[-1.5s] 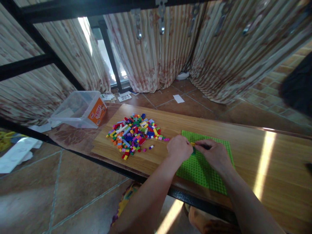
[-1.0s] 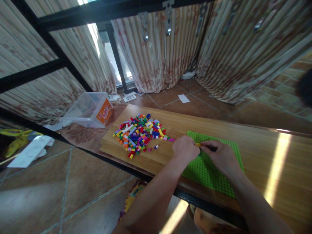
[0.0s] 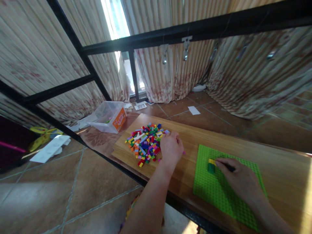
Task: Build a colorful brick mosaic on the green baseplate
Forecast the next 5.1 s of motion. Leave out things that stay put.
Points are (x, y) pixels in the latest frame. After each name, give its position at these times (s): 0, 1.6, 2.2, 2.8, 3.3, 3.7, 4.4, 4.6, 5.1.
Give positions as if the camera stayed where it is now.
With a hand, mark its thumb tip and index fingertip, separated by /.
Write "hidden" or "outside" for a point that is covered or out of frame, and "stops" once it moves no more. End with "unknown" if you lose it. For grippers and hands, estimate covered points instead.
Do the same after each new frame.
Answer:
light gray brick: hidden hidden hidden (198, 148) (204, 155) (202, 156) (195, 147) (193, 145) (188, 139)
small green square brick: hidden hidden hidden hidden hidden hidden (179, 154) (185, 166) hidden
left hand: (177, 139)/(179, 137) (153, 132)/(154, 126) (150, 131)/(154, 129) (202, 145)/(201, 141) (210, 150)/(207, 157) (207, 150)/(202, 158) (185, 135)/(182, 135) (181, 133)/(178, 135) (191, 143)/(189, 140)
right hand: (217, 162)/(215, 162) (214, 162)/(214, 163) (213, 161)/(212, 162) (207, 154)/(204, 146) (205, 156)/(203, 153) (205, 157)/(200, 154) (179, 155)/(175, 150) (186, 159)/(183, 160) (185, 162)/(180, 159)

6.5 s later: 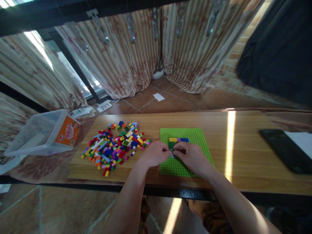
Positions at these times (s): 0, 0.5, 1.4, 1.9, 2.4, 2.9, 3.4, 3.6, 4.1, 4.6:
left hand: (171, 153)/(168, 160) (170, 152)/(167, 158) (169, 153)/(170, 158) (168, 153)/(170, 157) (167, 153)/(169, 157) (168, 154)/(170, 158) (169, 149)/(170, 154) (168, 150)/(170, 153) stops
right hand: (175, 151)/(172, 151) (174, 153)/(173, 154) (176, 152)/(175, 157) (177, 152)/(175, 158) (177, 152)/(174, 157) (177, 150)/(176, 156) (175, 147)/(175, 151) stops

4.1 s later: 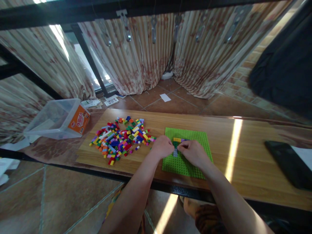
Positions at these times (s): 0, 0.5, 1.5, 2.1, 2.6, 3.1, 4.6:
left hand: (170, 148)/(172, 151) (170, 147)/(172, 150) (170, 150)/(172, 152) (176, 161)/(173, 156) (174, 152)/(175, 149) (150, 133)/(154, 133) (128, 132)/(132, 127)
right hand: (179, 147)/(177, 151) (179, 147)/(177, 151) (177, 150)/(177, 156) (176, 159)/(178, 158) (177, 153)/(179, 150) (170, 149)/(172, 149) (164, 150)/(163, 152)

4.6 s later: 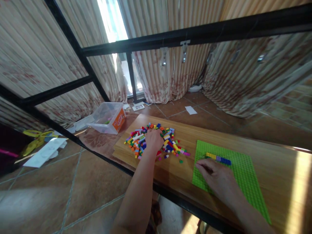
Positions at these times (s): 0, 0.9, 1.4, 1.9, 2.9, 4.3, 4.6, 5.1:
dark green rectangular brick: hidden (191, 132) (201, 141) (215, 154) (215, 172) (215, 172) (218, 172) (218, 172)
left hand: (158, 138)/(161, 134) (179, 137)/(180, 133) (192, 137)/(197, 131) (212, 147)/(218, 147) (205, 162)/(206, 166) (210, 167)/(205, 164) (209, 162)/(206, 166) (217, 171)/(205, 164)
right hand: (197, 165)/(195, 167) (224, 158)/(220, 159) (227, 161)/(222, 162) (235, 164)/(231, 161) (219, 175)/(214, 173) (216, 173)/(212, 171) (231, 166)/(222, 166) (243, 163)/(234, 166)

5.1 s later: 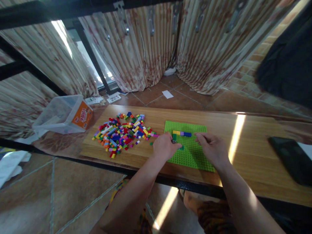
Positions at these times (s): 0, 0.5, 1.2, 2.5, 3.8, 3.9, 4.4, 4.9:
right hand: (197, 135)/(193, 138) (184, 148)/(184, 149) (184, 147)/(183, 148) stops

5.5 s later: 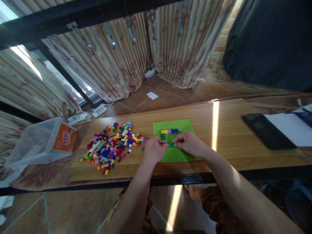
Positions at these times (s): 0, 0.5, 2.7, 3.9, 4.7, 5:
dark blue brick: hidden hidden hidden (111, 138) (174, 142) (175, 144)
left hand: (166, 144)/(163, 145) (166, 145)/(163, 145) (146, 141)/(150, 141) (114, 140)/(112, 136) (172, 145)/(173, 139) (165, 143)/(170, 140)
right hand: (174, 144)/(172, 145) (175, 144)/(172, 145) (169, 149)/(170, 146) (175, 131)/(175, 133) (177, 143)/(174, 142) (179, 145)/(177, 145)

